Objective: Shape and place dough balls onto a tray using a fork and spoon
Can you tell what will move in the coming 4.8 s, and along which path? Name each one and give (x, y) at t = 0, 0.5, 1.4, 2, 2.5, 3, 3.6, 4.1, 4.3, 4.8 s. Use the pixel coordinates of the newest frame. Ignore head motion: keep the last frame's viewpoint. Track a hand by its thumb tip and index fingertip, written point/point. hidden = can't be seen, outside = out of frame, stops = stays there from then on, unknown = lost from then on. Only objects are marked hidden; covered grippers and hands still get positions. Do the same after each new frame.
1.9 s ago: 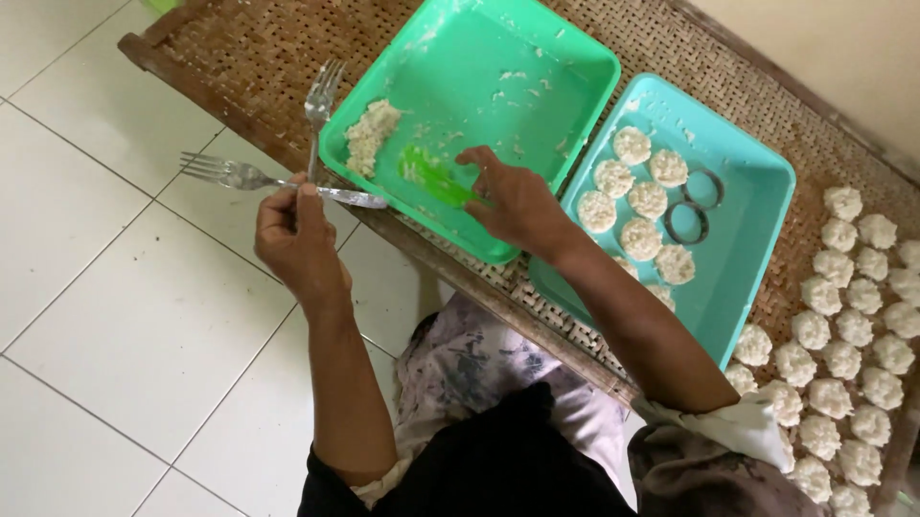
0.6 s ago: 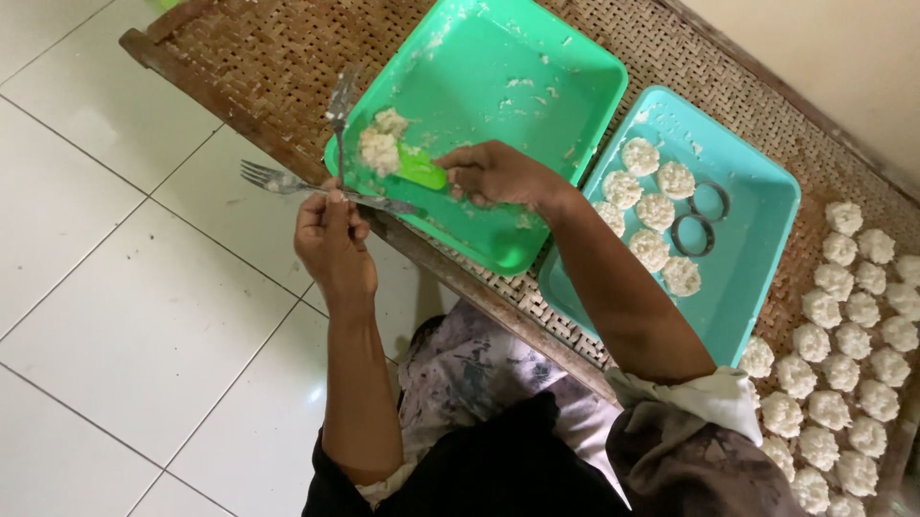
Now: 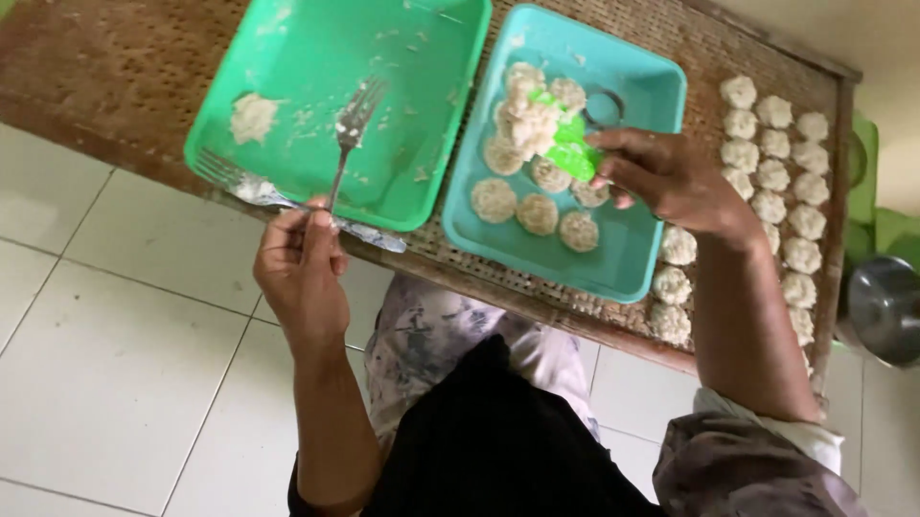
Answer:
green plastic spatula: (586, 152) (672, 217) (656, 172) (638, 167) (653, 173) (635, 158) (352, 100) (291, 129) (277, 158) (294, 151)
metal fork with wide handle: (298, 205) (492, 216) (550, 147) (564, 158) (567, 160) (472, 130) (130, 212) (145, 186) (147, 188) (95, 190)
slim metal fork: (341, 169) (530, 214) (570, 151) (584, 166) (583, 168) (505, 129) (153, 177) (167, 160) (169, 161) (114, 146)
lump of white dough: (530, 122) (618, 183) (600, 150) (596, 154) stops
lump of white dough: (253, 118) (253, 118) (253, 118) (253, 118) (253, 118) (253, 118) (253, 118) (225, 135) (212, 172) (211, 139)
left hand: (321, 217)/(320, 206) (504, 234)/(503, 227) (552, 165)/(550, 163) (566, 177)/(562, 174) (571, 178)/(566, 174) (480, 151)/(477, 142) (164, 217)/(158, 216) (163, 195)/(165, 194) (166, 192)/(168, 194) (118, 194)/(115, 195)
right hand: (609, 161)/(593, 142) (684, 231)/(674, 213) (675, 181)/(672, 168) (669, 173)/(649, 164) (685, 192)/(669, 182) (668, 168)/(648, 159) (366, 102)/(346, 86) (302, 128)/(276, 117) (283, 152)/(256, 147) (302, 153)/(283, 138)

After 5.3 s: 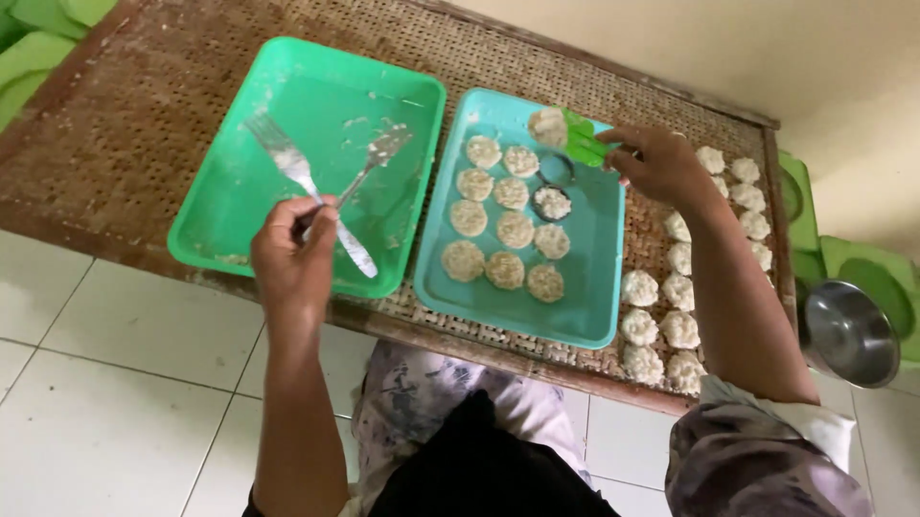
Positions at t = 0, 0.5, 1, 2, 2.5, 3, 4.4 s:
green plastic spatula: (597, 148) (597, 161) (633, 140) (343, 239) stops
metal fork with wide handle: (313, 194) (552, 155) (540, 158) (470, 225) (665, 246) (708, 256) (640, 218)
slim metal fork: (355, 184) (558, 158) (548, 158) (505, 226) (552, 235) (546, 209) (564, 207)
lump of white dough: (548, 126) (571, 156) (572, 156) (563, 164) stops
left hand: (331, 214)/(325, 205) (553, 166)/(549, 162) (543, 166)/(534, 162) (487, 247)/(481, 237) (531, 243)/(535, 236) (536, 221)/(539, 214) (554, 214)/(560, 210)
right hand: (615, 159)/(601, 142) (624, 170)/(612, 162) (654, 157)/(643, 141) (512, 279)/(506, 266) (705, 288)/(703, 282) (764, 301)/(749, 295) (661, 227)/(657, 218)

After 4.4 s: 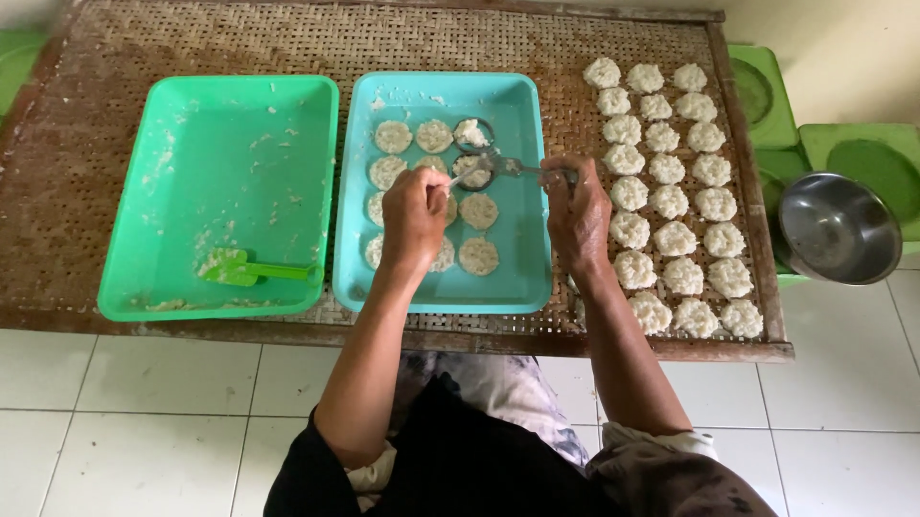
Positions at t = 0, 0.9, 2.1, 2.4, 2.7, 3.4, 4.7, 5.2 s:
metal fork with wide handle: (533, 171) (516, 152) (491, 152) (506, 148) (514, 162) (522, 156) (497, 164) (487, 150)
slim metal fork: (453, 181) (422, 178) (398, 185) (423, 193) (435, 198) (428, 193) (401, 191) (407, 195)
left hand: (445, 191)/(448, 186) (407, 195)/(409, 188) (385, 203)/(388, 197) (404, 208)/(408, 204) (419, 213)/(420, 210) (414, 208)/(417, 203) (388, 208)/(392, 201) (391, 210)/(395, 203)
right hand: (556, 174)/(549, 167) (551, 156)/(538, 151) (505, 144)/(493, 145) (556, 131)/(537, 131) (560, 143)/(547, 143) (556, 138)/(545, 139) (525, 144)/(511, 148) (511, 136)/(495, 138)

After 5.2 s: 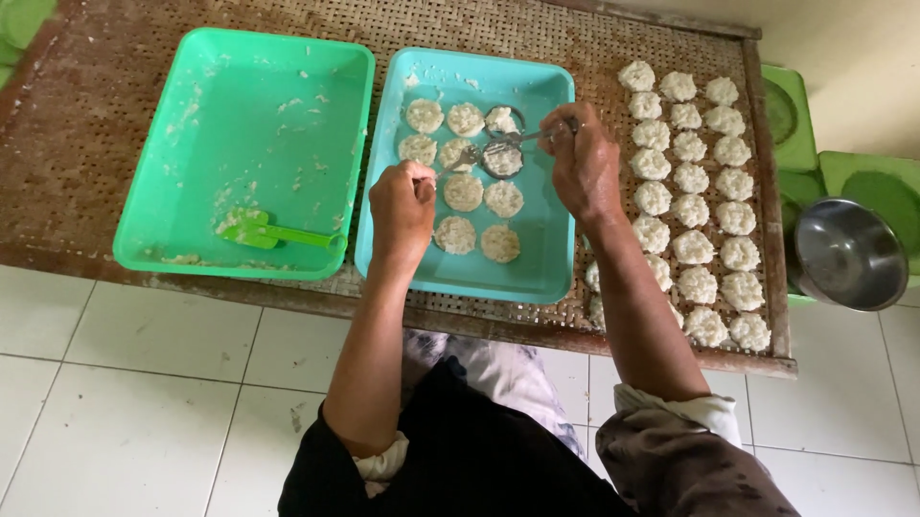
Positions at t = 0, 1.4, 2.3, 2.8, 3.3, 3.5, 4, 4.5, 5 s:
metal fork with wide handle: (533, 136) (549, 149) (562, 153) (562, 146) (556, 114) (554, 109) (555, 103) (559, 102) (551, 95)
slim metal fork: (446, 172) (469, 178) (470, 180) (474, 179) (464, 141) (472, 129) (475, 128) (472, 132) (456, 120)
left hand: (428, 186)/(432, 180) (458, 191)/(458, 189) (460, 190)/(460, 189) (464, 191)/(464, 192) (449, 153)/(450, 149) (459, 143)/(460, 140) (458, 145)/(458, 142) (461, 143)/(463, 141) (444, 134)/(447, 130)
right hand: (560, 125)/(544, 125) (578, 138)/(566, 138) (591, 132)/(578, 139) (596, 133)/(583, 136) (588, 102)/(575, 103) (584, 94)/(571, 97) (584, 86)/(569, 88) (586, 90)/(574, 91) (586, 79)/(569, 80)

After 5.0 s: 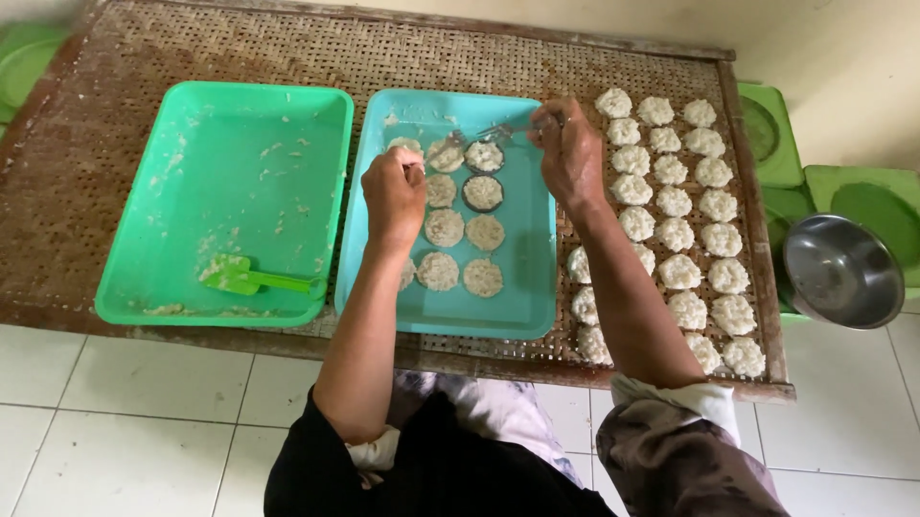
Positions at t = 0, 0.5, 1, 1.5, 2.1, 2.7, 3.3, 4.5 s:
metal fork with wide handle: (520, 129) (504, 132) (503, 130) (511, 133) (513, 140) (531, 144) (515, 142) (497, 110)
slim metal fork: (430, 158) (417, 165) (437, 166) (442, 166) (433, 171) (447, 173) (458, 172) (372, 181)
left hand: (419, 171)/(421, 167) (408, 180)/(410, 179) (429, 178)/(427, 177) (431, 181)/(433, 183) (425, 183)/(424, 182) (438, 186)/(438, 186) (452, 185)/(452, 182) (366, 205)/(367, 195)
right hand: (552, 113)/(536, 115) (526, 118)/(512, 120) (530, 114)/(517, 119) (534, 117)/(523, 122) (542, 119)/(529, 126) (569, 119)/(557, 125) (535, 124)/(522, 130) (550, 100)/(542, 92)

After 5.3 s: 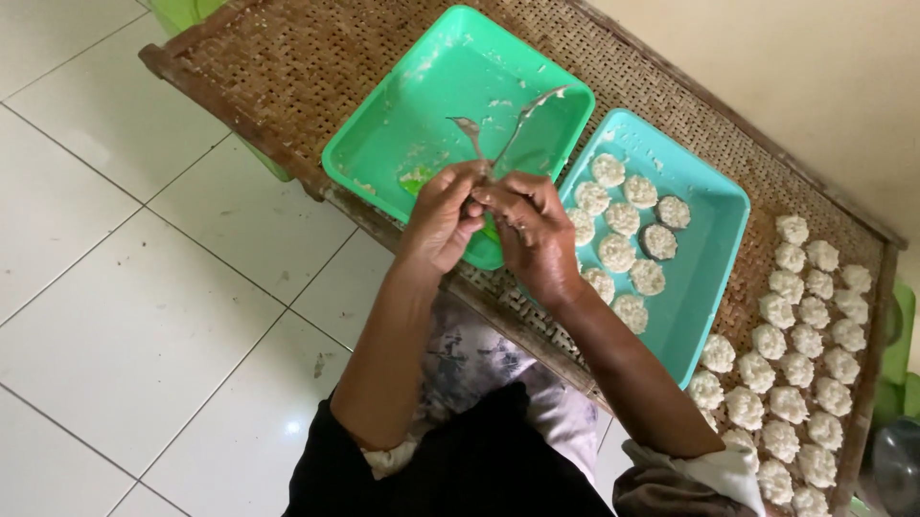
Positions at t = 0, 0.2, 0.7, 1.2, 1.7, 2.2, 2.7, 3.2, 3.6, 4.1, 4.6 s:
green plastic spatula: (428, 188) (428, 188) (455, 210) (586, 103) (553, 90) (519, 99) (453, 123) (514, 58) (482, 43) (432, 151) (561, 66)
metal fork with wide handle: (479, 161) (428, 152) (292, 125) (320, 101) (321, 104) (322, 113) (315, 106) (322, 112) (316, 106) (316, 109) (316, 114)
slim metal fork: (502, 154) (452, 143) (304, 93) (343, 93) (346, 91) (344, 97) (338, 92) (344, 96) (341, 87) (337, 93) (339, 95)
left hand: (482, 169)/(480, 166) (434, 168)/(428, 163) (308, 140)/(293, 129) (338, 130)/(331, 124) (335, 132)/(332, 128) (334, 136)/(330, 128) (330, 132)/(326, 125) (334, 136)/(332, 128) (332, 129)/(326, 120) stops
right hand: (492, 201)/(478, 194) (444, 217)/(428, 209) (456, 227)/(461, 206) (596, 105)/(595, 97) (547, 73)/(556, 72) (507, 76)/(517, 77) (438, 107)/(447, 101) (513, 48)/(522, 48) (482, 32)/(482, 29) (429, 134)/(422, 133) (553, 55)/(560, 56)

